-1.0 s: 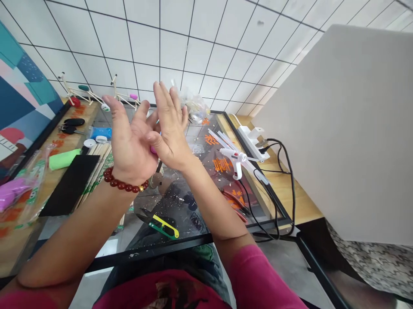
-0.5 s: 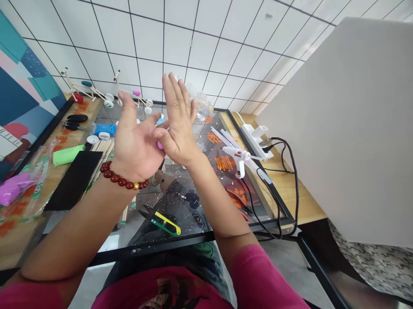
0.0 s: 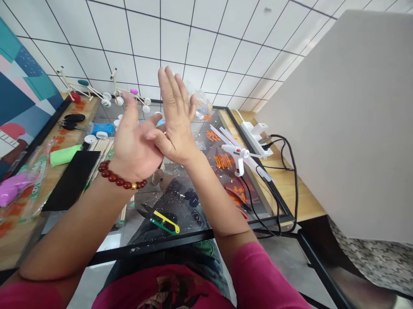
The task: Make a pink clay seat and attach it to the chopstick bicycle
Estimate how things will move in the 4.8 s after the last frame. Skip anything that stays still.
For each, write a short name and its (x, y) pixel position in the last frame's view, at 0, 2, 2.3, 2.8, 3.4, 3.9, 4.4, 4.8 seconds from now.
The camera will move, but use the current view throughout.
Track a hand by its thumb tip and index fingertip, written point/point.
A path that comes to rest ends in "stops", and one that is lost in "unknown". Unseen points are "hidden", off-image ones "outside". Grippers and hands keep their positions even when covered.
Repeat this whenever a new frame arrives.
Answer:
pink clay piece: hidden (88, 144) (124, 154) (136, 157) (137, 159) (132, 161) (137, 161) (138, 160)
right hand: (130, 124)/(153, 76) (193, 157)/(196, 144) (194, 161)/(196, 151) (186, 166)/(187, 149) (183, 166)/(185, 152) (181, 157)/(181, 144) (180, 155)/(176, 148) (180, 155)/(177, 151)

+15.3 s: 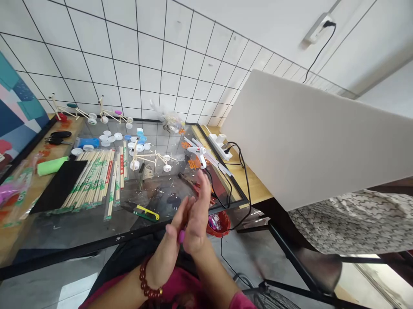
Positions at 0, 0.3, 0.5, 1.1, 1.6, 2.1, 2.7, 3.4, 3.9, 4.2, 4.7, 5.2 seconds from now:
pink clay piece: (182, 236) (186, 264) (181, 249) (172, 254) (169, 254) (169, 240) (175, 228) (172, 228) (172, 224) (171, 224) (172, 223) (169, 227)
left hand: (166, 220)/(189, 200) (174, 229)/(196, 211) (164, 220)/(189, 206) (152, 226)/(173, 201) (149, 229)/(169, 202) (157, 208)/(183, 202) (164, 216)/(178, 226) (168, 223)/(174, 227) (168, 222)/(170, 220) (169, 223)/(169, 222) (170, 227)/(168, 218) (165, 230)/(165, 221)
right hand: (194, 249)/(204, 191) (193, 243)/(215, 202) (200, 221)/(209, 185) (183, 249)/(199, 200) (173, 252)/(191, 204) (193, 246)/(193, 201) (176, 232)/(174, 223) (173, 230)/(171, 223) (173, 224)/(171, 220) (171, 224)/(169, 221) (172, 224)/(171, 220) (169, 228)/(166, 221)

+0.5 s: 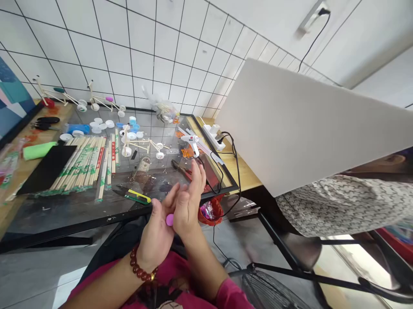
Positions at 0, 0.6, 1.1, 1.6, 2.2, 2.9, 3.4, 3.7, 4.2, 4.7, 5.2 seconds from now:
pink clay piece: (170, 220) (160, 223) (157, 223) (160, 217) (165, 205) (162, 204) (163, 201) (162, 202) (163, 201) (160, 204) (156, 206)
left hand: (154, 196)/(180, 185) (141, 199)/(164, 182) (138, 202)/(160, 182) (148, 188)/(174, 183) (155, 194)/(168, 202) (158, 200)/(164, 204) (159, 199)/(161, 198) (160, 200)/(160, 201) (161, 205)/(159, 197) (156, 208)/(155, 199) (159, 205)/(159, 202)
right hand: (188, 194)/(198, 162) (169, 217)/(186, 173) (161, 220)/(179, 177) (179, 213)/(181, 175) (167, 208)/(165, 201) (163, 206)/(161, 200) (164, 202)/(161, 198) (162, 202)/(160, 198) (163, 202)/(162, 198) (160, 205)/(157, 199) (160, 205)/(155, 201)

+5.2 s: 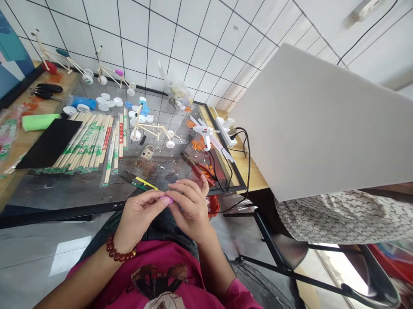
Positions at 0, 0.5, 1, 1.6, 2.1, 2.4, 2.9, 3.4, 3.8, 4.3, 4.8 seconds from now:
pink clay piece: (166, 200) (164, 200) (168, 200) (166, 200) (167, 200) (167, 197) (163, 198) (163, 199) (162, 193) (161, 192) (168, 196)
left hand: (169, 199)/(168, 195) (168, 200)/(169, 195) (163, 201)/(166, 199) (159, 202)/(163, 199) (160, 203)/(160, 192) (163, 204)/(163, 191) (165, 199)/(166, 192) (167, 199)/(168, 196) (166, 194)/(165, 191) (165, 193)/(165, 190) (158, 191)/(165, 188)
right hand: (170, 199)/(165, 195) (168, 199)/(163, 194) (168, 200)/(166, 195) (165, 206)/(165, 196) (165, 203)/(164, 197) (166, 199)/(167, 194) (168, 198)/(163, 193) (166, 199)/(159, 194) (169, 202)/(162, 187) (169, 204)/(162, 186) (167, 198)/(165, 190)

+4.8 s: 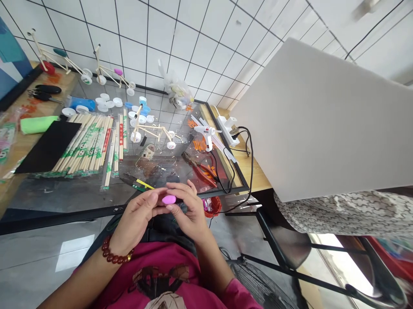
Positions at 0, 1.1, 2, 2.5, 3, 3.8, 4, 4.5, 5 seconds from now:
pink clay piece: (169, 200) (168, 199) (166, 203) (164, 205) (163, 200) (162, 202) (159, 203) (158, 207) (157, 207)
left hand: (159, 195)/(166, 192) (163, 199)/(166, 197) (159, 204)/(163, 202) (158, 206)/(160, 198) (157, 204)/(161, 195) (155, 205)/(160, 197) (160, 206)/(163, 200) (164, 208)/(166, 203) (165, 209)/(165, 207)
right hand: (169, 202)/(166, 194) (166, 202)/(165, 194) (162, 209)/(160, 196) (161, 211)/(160, 196) (161, 202)/(160, 194) (159, 205)/(158, 196) (160, 205)/(156, 197) (160, 208)/(153, 201) (160, 207)/(155, 203)

